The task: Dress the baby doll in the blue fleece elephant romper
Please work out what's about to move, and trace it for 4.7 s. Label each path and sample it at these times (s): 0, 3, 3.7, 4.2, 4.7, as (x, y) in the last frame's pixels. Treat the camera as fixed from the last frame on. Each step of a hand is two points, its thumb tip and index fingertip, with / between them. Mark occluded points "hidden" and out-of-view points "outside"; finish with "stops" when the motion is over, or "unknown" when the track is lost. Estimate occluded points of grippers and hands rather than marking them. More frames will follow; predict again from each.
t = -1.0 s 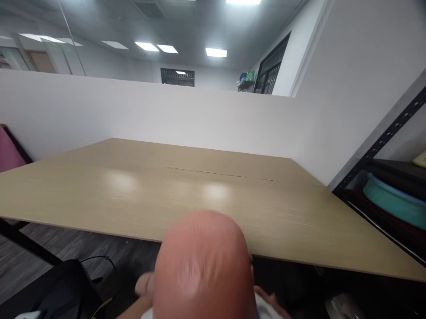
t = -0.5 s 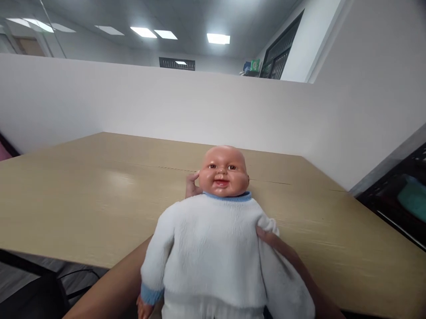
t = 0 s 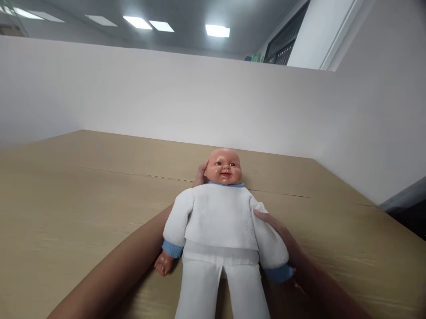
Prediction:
baby doll in white outfit: (222, 232) (219, 204) stops

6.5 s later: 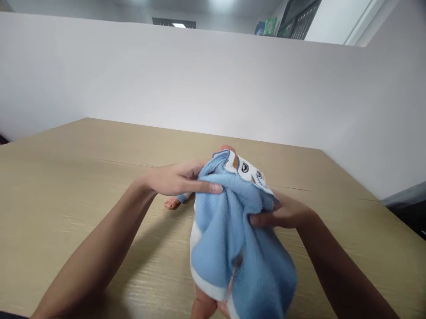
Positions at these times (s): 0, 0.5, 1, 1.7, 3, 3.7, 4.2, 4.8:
blue fleece elephant romper: (240, 232) (246, 226) (245, 215) (239, 232) (215, 265) (213, 265) (216, 235) (225, 245)
left hand: (221, 193)/(224, 188) (220, 194)/(222, 192) (220, 217)/(224, 205) (223, 294)/(241, 226) (200, 271)/(205, 250) (193, 283)/(194, 254) (191, 236)/(198, 217) (190, 238)/(187, 200)
right hand: (249, 229)/(231, 207) (258, 221)/(233, 205) (264, 217)/(238, 197) (252, 258)/(235, 210) (222, 272)/(220, 266) (218, 272)/(209, 251) (219, 253)/(212, 224) (249, 248)/(233, 222)

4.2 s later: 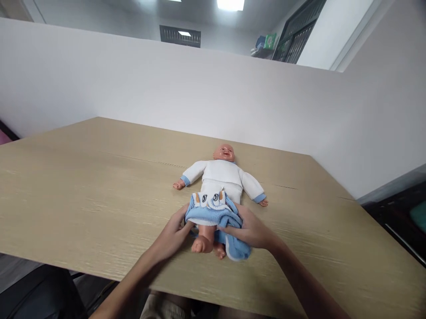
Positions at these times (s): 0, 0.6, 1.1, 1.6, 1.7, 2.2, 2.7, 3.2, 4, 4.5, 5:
blue fleece elephant romper: (217, 218) (225, 225) (232, 229) (238, 230) (238, 232) (239, 236) (242, 236) (238, 229) (235, 218) (238, 250) (241, 250)
left hand: (198, 216)/(203, 203) (198, 216)/(194, 190) (229, 217)/(229, 211) (232, 223)/(231, 217) (225, 224)/(225, 217) (230, 232)/(233, 233) (223, 243)/(228, 243) (216, 237)/(231, 228) (238, 219)/(248, 216) (234, 243)/(241, 233) (232, 250)/(238, 226)
right hand: (221, 228)/(215, 207) (243, 222)/(231, 207) (242, 219)/(235, 208) (253, 212)/(250, 209) (252, 227)/(243, 224) (251, 215)/(240, 214) (258, 215)/(247, 218) (260, 222)/(242, 218) (255, 215)/(244, 205) (244, 265)/(245, 257) (249, 263)/(250, 252)

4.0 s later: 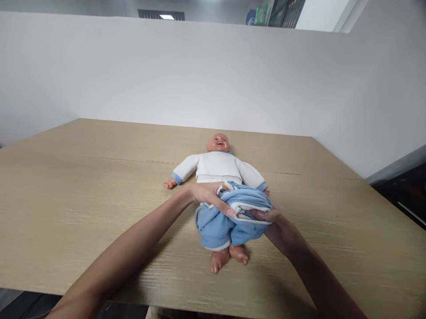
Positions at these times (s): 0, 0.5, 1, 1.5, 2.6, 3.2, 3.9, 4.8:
blue fleece elephant romper: (233, 217) (239, 251) (243, 249) (236, 242) (231, 225) (223, 216) (221, 214) (219, 203)
left hand: (235, 219)/(248, 212) (234, 245)/(242, 232) (233, 251)/(239, 222) (228, 243)/(230, 217) (224, 234)/(222, 226) (218, 205)/(211, 199) (198, 192)/(199, 194) (195, 176)/(198, 179)
right hand: (256, 211)/(242, 201) (247, 268)/(248, 255) (253, 262)/(253, 248) (248, 252)/(242, 240) (242, 241)/(244, 233) (244, 190)/(245, 194) (240, 189)/(241, 192) (240, 177)/(236, 177)

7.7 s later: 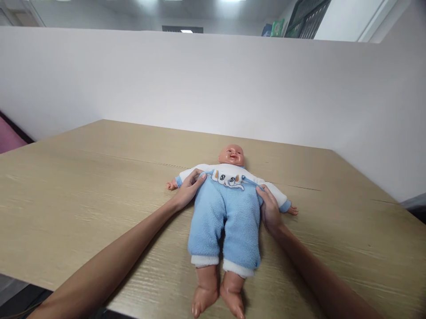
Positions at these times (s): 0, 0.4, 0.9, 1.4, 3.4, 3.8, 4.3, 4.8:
left hand: (206, 175)/(208, 177) (201, 172)/(201, 170) (200, 176)/(203, 174) (196, 184)/(198, 180) (216, 163)/(215, 165) (211, 169)/(212, 168) (202, 188)/(202, 189) (200, 180)/(199, 180)

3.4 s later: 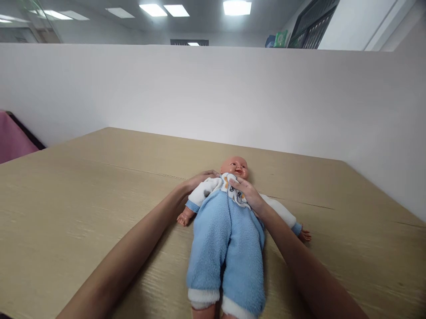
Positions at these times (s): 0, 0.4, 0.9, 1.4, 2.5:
left hand: (220, 176)/(219, 178) (215, 184)/(216, 183) (204, 205)/(204, 205) (203, 195)/(202, 195) (260, 199)/(260, 195)
right hand: (229, 180)/(224, 178) (228, 179)/(223, 180) (231, 186)/(232, 187) (234, 186)/(235, 187) (291, 212)/(292, 200)

